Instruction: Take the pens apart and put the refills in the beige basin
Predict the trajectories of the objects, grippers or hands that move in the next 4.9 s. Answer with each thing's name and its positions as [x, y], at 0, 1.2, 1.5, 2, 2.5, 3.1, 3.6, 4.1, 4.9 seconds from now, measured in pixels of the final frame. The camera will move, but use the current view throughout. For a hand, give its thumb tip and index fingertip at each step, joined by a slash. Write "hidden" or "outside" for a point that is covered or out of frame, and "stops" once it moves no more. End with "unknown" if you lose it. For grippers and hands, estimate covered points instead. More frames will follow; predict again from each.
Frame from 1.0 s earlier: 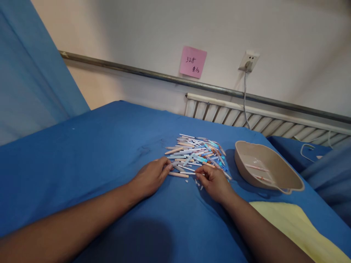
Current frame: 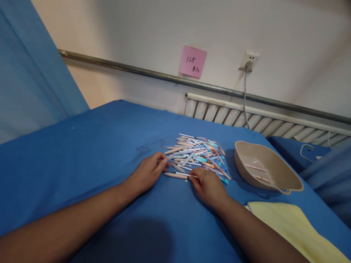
pale lilac pen barrel: [169, 161] [171, 154] [172, 157] [172, 158] [172, 162] [178, 175] [180, 178] [170, 158] [175, 163]
white pen refill: [186, 175] [186, 168] [187, 169] [187, 169] [188, 168] [190, 176] [192, 179] [175, 146] [181, 155]
left hand: [170, 159]/[170, 164] [170, 158]/[169, 158] [171, 160]/[170, 159] [170, 161]/[171, 160] [170, 164]/[172, 161] [181, 178]/[186, 176] [180, 181]/[184, 182] [172, 160]/[174, 161] [177, 168]/[175, 167]
right hand: [192, 178]/[189, 178] [196, 168]/[193, 171] [198, 168]/[196, 170] [197, 169]/[195, 171] [198, 170]/[194, 170] [187, 183]/[185, 168] [203, 190]/[191, 163] [197, 171]/[193, 170] [220, 170]/[216, 169]

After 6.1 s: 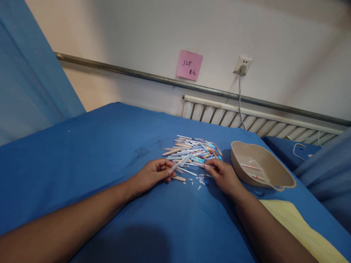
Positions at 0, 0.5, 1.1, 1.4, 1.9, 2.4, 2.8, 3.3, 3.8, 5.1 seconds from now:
pale lilac pen barrel: [174, 167] [177, 169] [176, 172] [176, 175] [175, 177] [176, 174] [178, 174] [179, 177] [194, 164] [247, 167]
white pen refill: [185, 159] [187, 166] [188, 170] hidden hidden hidden hidden hidden hidden hidden
pink pen top: [201, 165] [202, 165] [201, 168] [198, 174] [196, 177] [197, 175] [198, 175] [199, 174] [210, 166] [257, 170]
left hand: [176, 171]/[175, 170] [177, 172]/[177, 173] [176, 176]/[178, 175] [177, 178]/[179, 179] [177, 182]/[180, 178] [177, 175]/[177, 163] [176, 170]/[177, 164] [177, 172]/[177, 171] [178, 177]/[180, 169] [168, 162]/[169, 162]
right hand: [206, 168]/[204, 167] [209, 164]/[206, 164] [205, 168]/[202, 168] [199, 175]/[196, 174] [195, 179]/[192, 179] [196, 177]/[192, 177] [197, 176]/[193, 176] [196, 177]/[193, 175] [212, 170]/[207, 167] [199, 167]/[197, 168]

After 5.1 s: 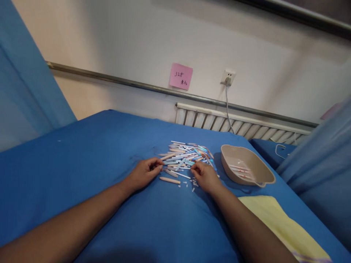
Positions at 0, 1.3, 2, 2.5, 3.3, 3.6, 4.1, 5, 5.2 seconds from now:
peach pen barrel: [170, 180] [170, 180] [170, 180] [170, 180] [170, 180] [170, 180] [174, 179] [172, 170] [172, 171]
white pen refill: [183, 175] [193, 165] [197, 162] [193, 168] [189, 168] stops
light blue pen barrel: hidden hidden hidden [184, 172] [193, 174] stops
left hand: [163, 167]/[164, 167] [166, 172]/[168, 172] [168, 177]/[172, 173] [167, 177]/[172, 172] [168, 177]/[173, 172] [169, 179]/[176, 170] [169, 183]/[170, 181] [168, 172]/[168, 174] [169, 174]/[168, 176]
right hand: [192, 170]/[190, 172] [192, 168]/[190, 165] [202, 162]/[201, 167] [200, 166]/[199, 170] [196, 167]/[193, 170] [195, 168]/[193, 171] [195, 168]/[194, 171] stops

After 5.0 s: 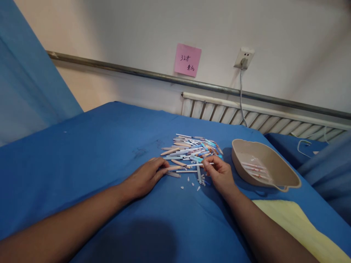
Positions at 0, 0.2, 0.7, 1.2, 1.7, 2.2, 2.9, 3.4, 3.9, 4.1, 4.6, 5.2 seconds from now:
peach pen barrel: [174, 168] [174, 169] [181, 177] [175, 171] [174, 168] [170, 163] stops
white pen refill: [196, 165] [194, 167] [191, 176] [192, 171] [197, 166] [195, 166] [195, 166] [195, 167] [193, 167] [193, 167] [193, 167] [189, 168]
left hand: [170, 169]/[170, 171] [171, 170]/[171, 172] [175, 181]/[178, 181] [172, 174]/[177, 174] [172, 169]/[175, 171] [173, 166]/[172, 165] stops
right hand: [204, 163]/[204, 166] [202, 164]/[202, 167] [194, 175]/[188, 172] [201, 166]/[196, 167] [206, 163]/[202, 163] [205, 164]/[200, 163] [204, 163]/[199, 163] [204, 164]/[199, 164] [202, 165]/[197, 165] [201, 165]/[196, 165] [201, 164]/[196, 164] [195, 170]/[191, 170]

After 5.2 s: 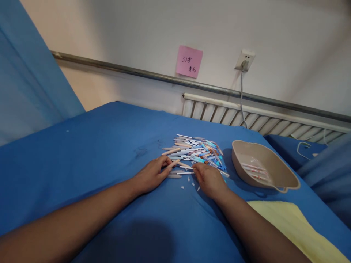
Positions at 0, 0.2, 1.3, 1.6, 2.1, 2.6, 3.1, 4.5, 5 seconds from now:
peach pen barrel: [173, 164] [171, 162] [167, 160] [169, 161] [173, 166] [180, 176] [175, 165] [174, 163] [166, 160]
white pen refill: [190, 168] [189, 167] [195, 162] [193, 163] [190, 167] [191, 176] [185, 159] [184, 155] [173, 144]
left hand: [175, 166]/[174, 167] [174, 165]/[173, 165] [167, 162]/[169, 160] [168, 165]/[171, 162] [171, 170]/[175, 168] [179, 181]/[187, 178] [174, 169]/[176, 170] [176, 165]/[177, 167] [169, 158]/[171, 159]
right hand: [195, 170]/[191, 170] [196, 170]/[192, 169] [201, 165]/[198, 164] [201, 165]/[197, 167] [199, 169]/[193, 168] [183, 194]/[184, 164] [211, 173]/[209, 172] [210, 162]/[209, 165] [213, 160]/[211, 163]

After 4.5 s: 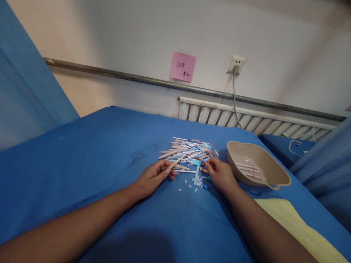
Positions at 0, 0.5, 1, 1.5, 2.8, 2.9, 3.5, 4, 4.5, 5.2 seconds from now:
peach pen barrel: [171, 167] [163, 163] [154, 157] [154, 159] [169, 169] [171, 169] [171, 177] [170, 179] [169, 181] [172, 175]
white pen refill: [180, 158] [169, 148] [161, 141] [163, 142] [179, 160] [182, 163] [184, 173] hidden hidden hidden
orange pen top: [204, 170] [204, 170] [204, 170] [204, 170] [205, 162] [202, 163] [192, 171] [187, 179] [188, 181] [190, 177]
left hand: [173, 169]/[174, 170] [165, 161]/[168, 162] [157, 156]/[159, 157] [158, 158]/[159, 159] [171, 174]/[171, 173] [171, 175]/[172, 175] [172, 182]/[175, 182] [172, 181]/[174, 185] [174, 184]/[174, 187] [172, 176]/[173, 168]
right hand: [206, 164]/[205, 167] [209, 162]/[207, 165] [211, 160]/[210, 163] [210, 159]/[210, 163] [205, 163]/[204, 162] [204, 164]/[200, 164] [197, 171]/[192, 172] [191, 181]/[184, 180] [189, 184]/[183, 181] [191, 181]/[187, 179]

